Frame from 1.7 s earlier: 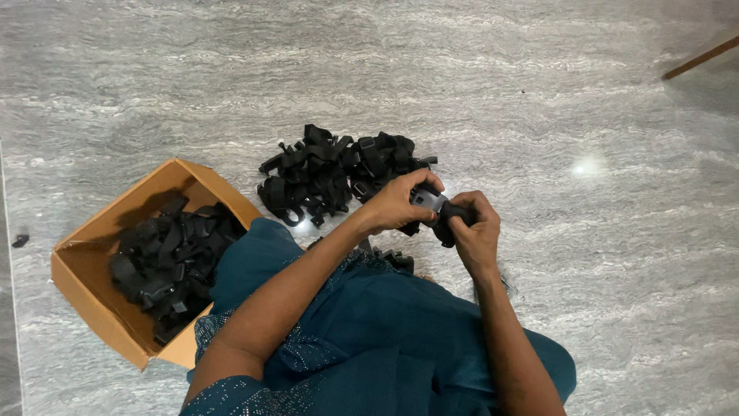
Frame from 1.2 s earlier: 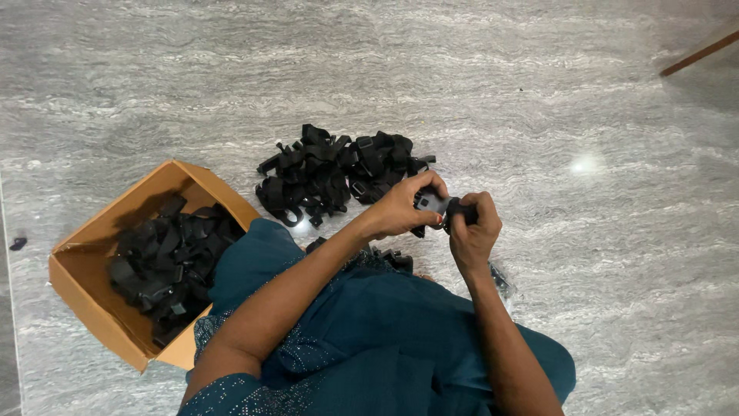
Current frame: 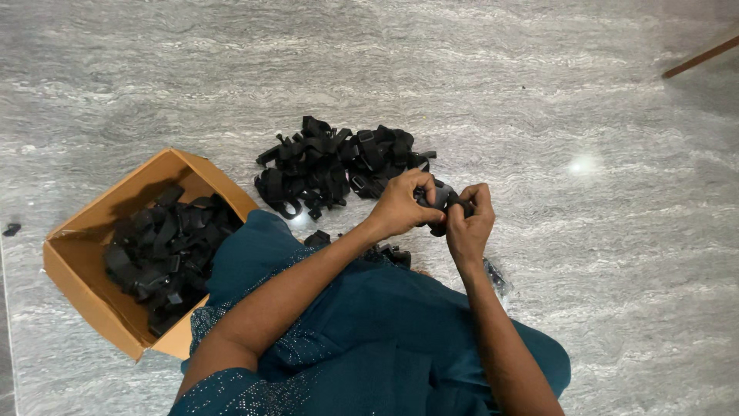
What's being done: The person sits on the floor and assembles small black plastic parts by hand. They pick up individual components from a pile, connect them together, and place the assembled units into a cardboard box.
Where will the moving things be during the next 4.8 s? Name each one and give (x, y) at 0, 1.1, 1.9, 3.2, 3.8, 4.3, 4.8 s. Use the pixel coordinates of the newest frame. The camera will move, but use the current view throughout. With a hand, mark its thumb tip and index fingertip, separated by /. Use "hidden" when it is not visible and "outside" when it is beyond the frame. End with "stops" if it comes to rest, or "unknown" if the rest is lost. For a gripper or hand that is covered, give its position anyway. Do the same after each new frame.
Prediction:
black strap with plastic buckle mount: (442, 200) (437, 205) (434, 209) (428, 208) (431, 205) (431, 198) (430, 204)
right hand: (459, 204)/(463, 202) (454, 195)/(457, 208) (439, 220)/(445, 210) (441, 212)/(450, 211) (439, 207)/(446, 212) (446, 206)/(446, 206) (456, 201)/(452, 198)

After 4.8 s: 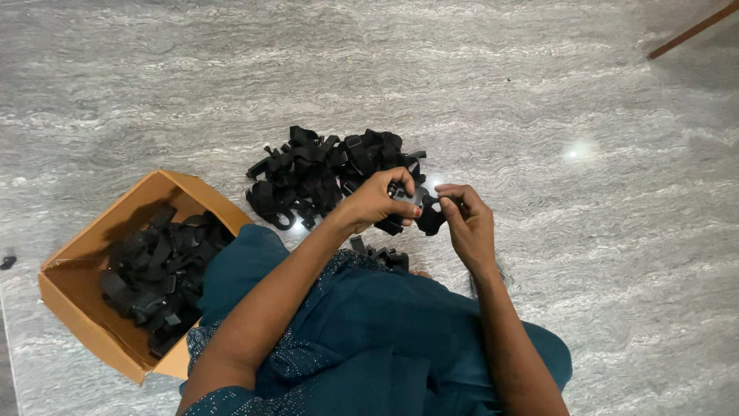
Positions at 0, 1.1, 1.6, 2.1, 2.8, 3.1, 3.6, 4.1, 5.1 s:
black strap with plastic buckle mount: (418, 205) (415, 211) (419, 215) (418, 205) (410, 190) (405, 198) (406, 202) (405, 199) (396, 187)
left hand: (420, 210)/(411, 194) (417, 231)/(420, 203) (416, 234)/(424, 207) (419, 215)/(417, 195) (396, 184)/(404, 166) (388, 186)/(401, 171) (391, 187)/(403, 175) (375, 177)/(392, 163) (398, 195)/(402, 167)
right hand: (443, 199)/(439, 196) (439, 211)/(436, 200) (436, 210)/(438, 206) (457, 198)/(458, 192) (446, 206)/(450, 193) (415, 227)/(417, 192) (403, 237)/(405, 205) (455, 227)/(462, 227) (423, 207)/(415, 196)

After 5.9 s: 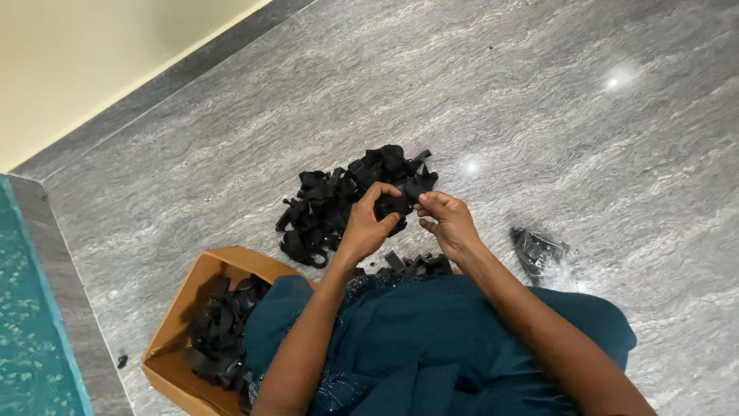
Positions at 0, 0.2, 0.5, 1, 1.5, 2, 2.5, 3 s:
black strap with plastic buckle mount: (395, 207) (397, 203) (401, 213) (410, 221) (402, 223) (397, 217) (396, 213) (394, 222)
left hand: (397, 216)/(395, 196) (399, 210)/(392, 190) (404, 216)/(398, 200) (395, 217)/(394, 217) (399, 211)/(390, 208) (388, 208)/(389, 210) (389, 208)/(388, 211) (386, 210)/(382, 211)
right hand: (424, 196)/(422, 201) (420, 203)/(417, 197) (415, 205)/(419, 205) (419, 205)/(414, 199) (407, 213)/(401, 207) (408, 207)/(410, 201) (401, 216)/(404, 213) (404, 217)/(407, 216)

